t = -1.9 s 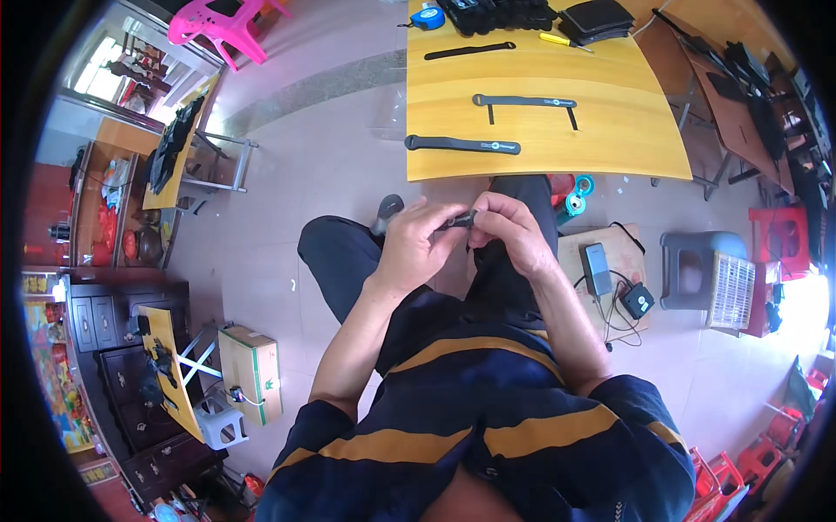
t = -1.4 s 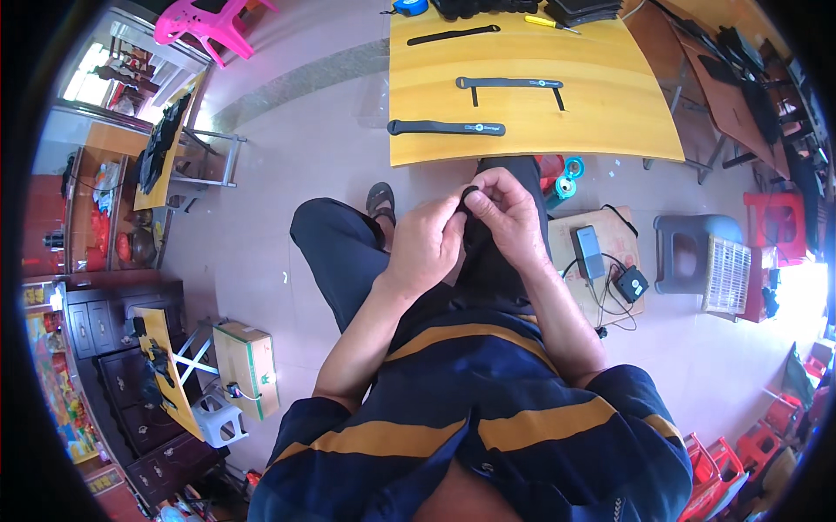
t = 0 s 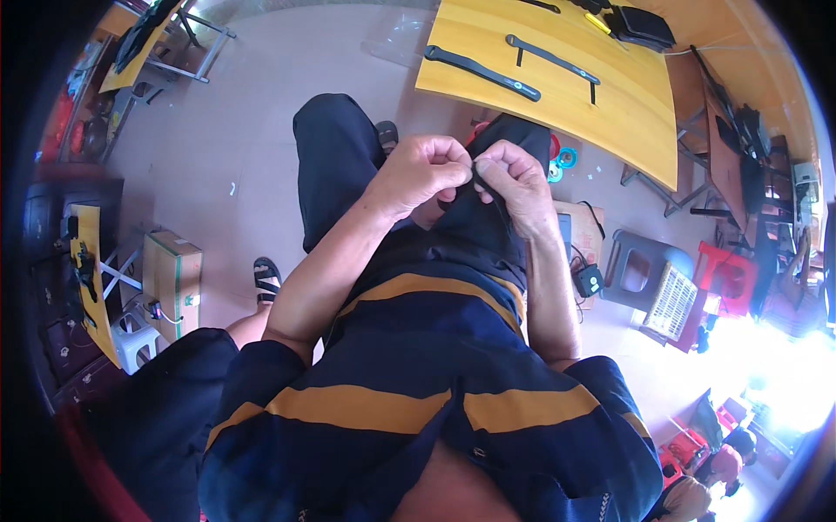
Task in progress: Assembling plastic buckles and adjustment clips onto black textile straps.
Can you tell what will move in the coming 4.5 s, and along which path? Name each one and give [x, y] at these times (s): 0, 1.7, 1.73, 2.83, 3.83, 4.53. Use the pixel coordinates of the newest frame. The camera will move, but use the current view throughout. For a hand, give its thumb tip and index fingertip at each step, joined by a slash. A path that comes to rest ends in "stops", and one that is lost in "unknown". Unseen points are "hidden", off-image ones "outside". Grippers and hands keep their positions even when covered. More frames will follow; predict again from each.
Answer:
left hand: [468, 172]/[469, 174] [468, 191]/[463, 192] [469, 192]/[464, 193] [456, 188]/[455, 190] [454, 191]/[454, 192] [459, 186]/[458, 189]
right hand: [480, 160]/[478, 166] [480, 186]/[481, 183] [481, 186]/[480, 183] [476, 185]/[476, 181] [475, 193]/[474, 188] [473, 186]/[473, 182]

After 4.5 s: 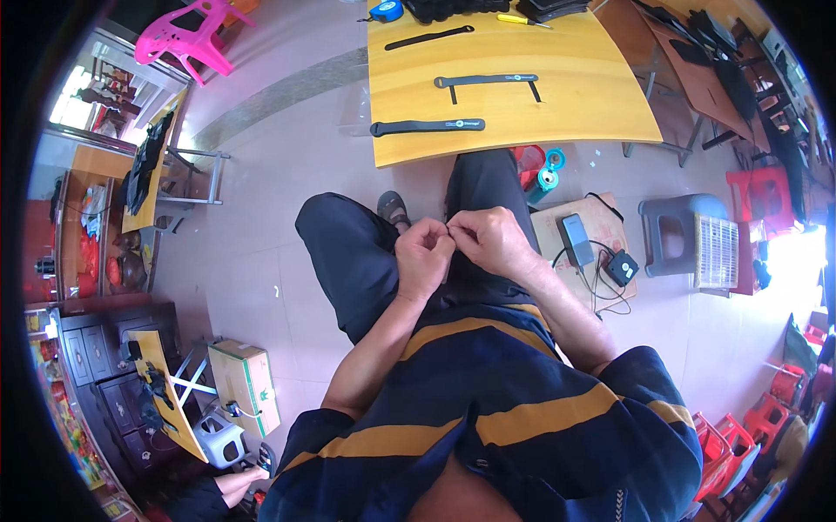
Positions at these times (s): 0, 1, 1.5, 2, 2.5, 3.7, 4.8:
left hand: [448, 234]/[447, 238] [450, 231]/[449, 233] [449, 225]/[446, 227] [455, 222]/[452, 226] [455, 233]/[452, 241] [454, 222]/[458, 224] [279, 168]/[280, 149]
right hand: [455, 232]/[455, 228] [456, 225]/[456, 229] [455, 219]/[459, 221] [462, 212]/[464, 211] [458, 225]/[462, 227] [452, 217]/[465, 225] [639, 99]/[623, 129]

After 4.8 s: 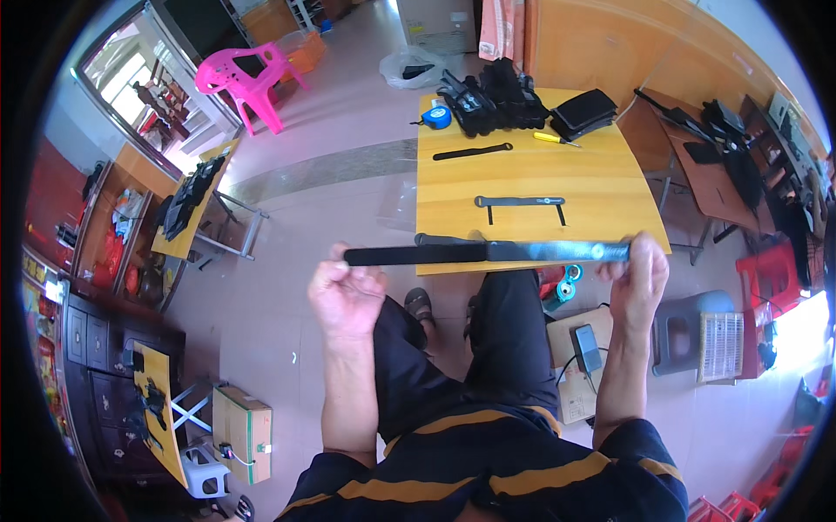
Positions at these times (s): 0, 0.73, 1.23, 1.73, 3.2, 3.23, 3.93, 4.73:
black hook-and-loop strap: [483, 252] [445, 215] [434, 225] [271, 257] [303, 264] [303, 264] [340, 245] [443, 194]
short black strap with buckle: hidden hidden hidden [691, 247] [598, 171] [598, 169] [595, 152] [595, 152]
left hand: [339, 269]/[342, 253] [284, 257]/[286, 259] [268, 242]/[268, 241] [192, 292]/[202, 292] [268, 282]/[265, 286] [268, 282]/[264, 284] [294, 258]/[297, 259] [398, 200]/[400, 203]
right hand: [644, 238]/[628, 265] [613, 183]/[603, 203] [587, 209]/[573, 222] [715, 244]/[701, 254] [581, 193]/[602, 175] [581, 190]/[601, 173] [571, 171]/[581, 152] [486, 195]/[484, 199]

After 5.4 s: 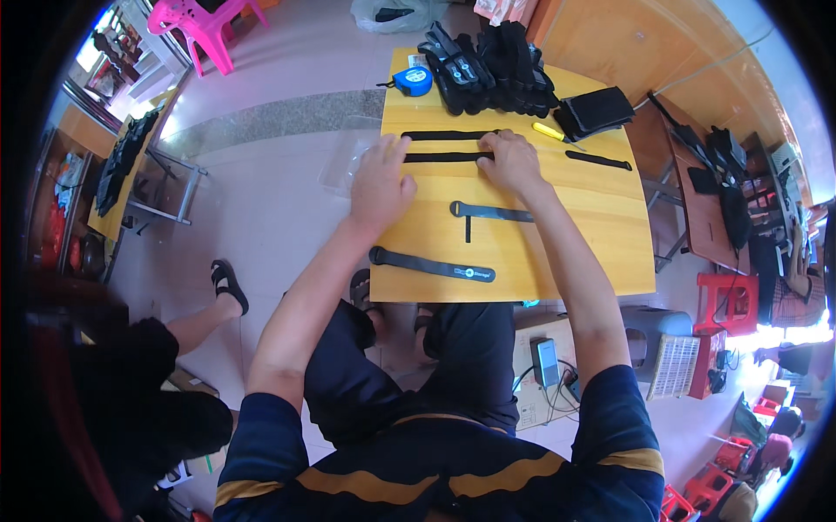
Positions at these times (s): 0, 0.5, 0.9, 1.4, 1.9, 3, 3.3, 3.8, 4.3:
gray strap with logo: [432, 266] [432, 266] [455, 267] [478, 321] [440, 358] [411, 385] [401, 398] [409, 399] [410, 400]
left hand: [406, 172]/[401, 145] [417, 187]/[418, 161] [449, 279]/[455, 250] [461, 330]/[461, 317] [423, 351]/[418, 356] [392, 377]/[389, 383] [396, 392]/[388, 400] [401, 397]/[393, 405] [404, 400]/[391, 405]
right hand: [485, 158]/[486, 149] [482, 169]/[482, 154] [516, 252]/[514, 241] [493, 315]/[490, 295] [437, 370]/[443, 349] [414, 395]/[410, 373] [410, 406]/[418, 397] [418, 396]/[419, 392] [420, 392]/[425, 392]

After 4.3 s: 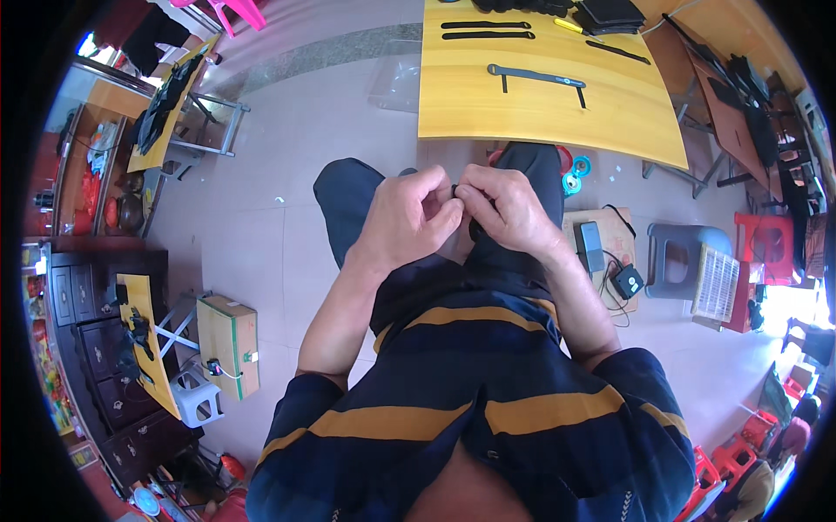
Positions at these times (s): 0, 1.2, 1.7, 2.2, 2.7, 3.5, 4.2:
gray strap with logo: [455, 191] [399, 143] [440, 153] [435, 151] [464, 143] [477, 176] [479, 196]
left hand: [449, 203]/[435, 207] [369, 139]/[367, 154] [434, 167]/[422, 161] [438, 159]/[444, 137] [451, 154]/[456, 140] [465, 179]/[468, 179] [467, 187]/[468, 190]
right hand: [465, 190]/[470, 195] [510, 110]/[524, 112] [452, 141]/[445, 169] [471, 135]/[453, 147] [475, 135]/[470, 131] [479, 144]/[479, 146] [474, 151]/[474, 155]

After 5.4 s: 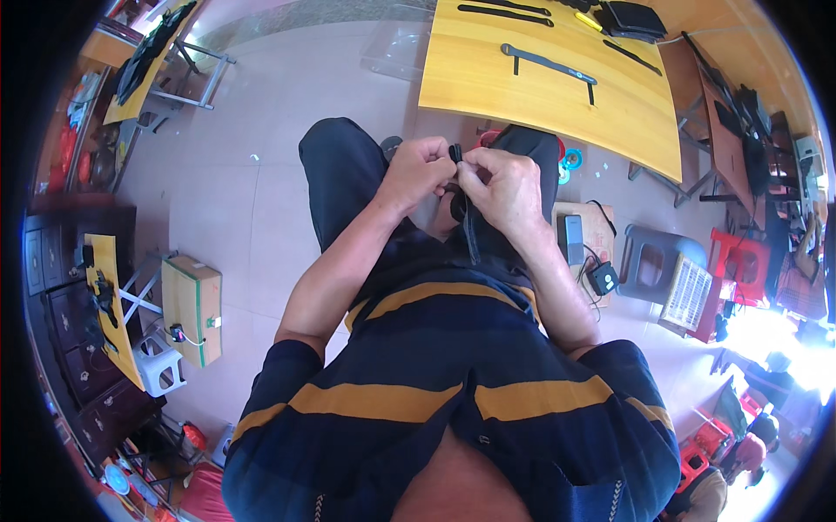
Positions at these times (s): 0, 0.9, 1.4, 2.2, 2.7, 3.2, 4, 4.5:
gray strap with logo: [464, 196] [461, 211] [461, 215] [462, 213] [459, 230] [461, 232] [458, 217] [461, 218]
left hand: [454, 166]/[445, 171] [448, 177]/[444, 184] [447, 178]/[442, 183] [450, 176]/[445, 180] [447, 175]/[442, 186] [445, 176]/[439, 188] [449, 176]/[445, 188] [456, 185]/[444, 190]
right hand: [465, 166]/[472, 166] [463, 172]/[467, 171] [465, 173]/[467, 176] [469, 169]/[472, 170] [464, 180]/[470, 185] [465, 177]/[470, 179] [466, 178]/[467, 178] [469, 174]/[473, 189]

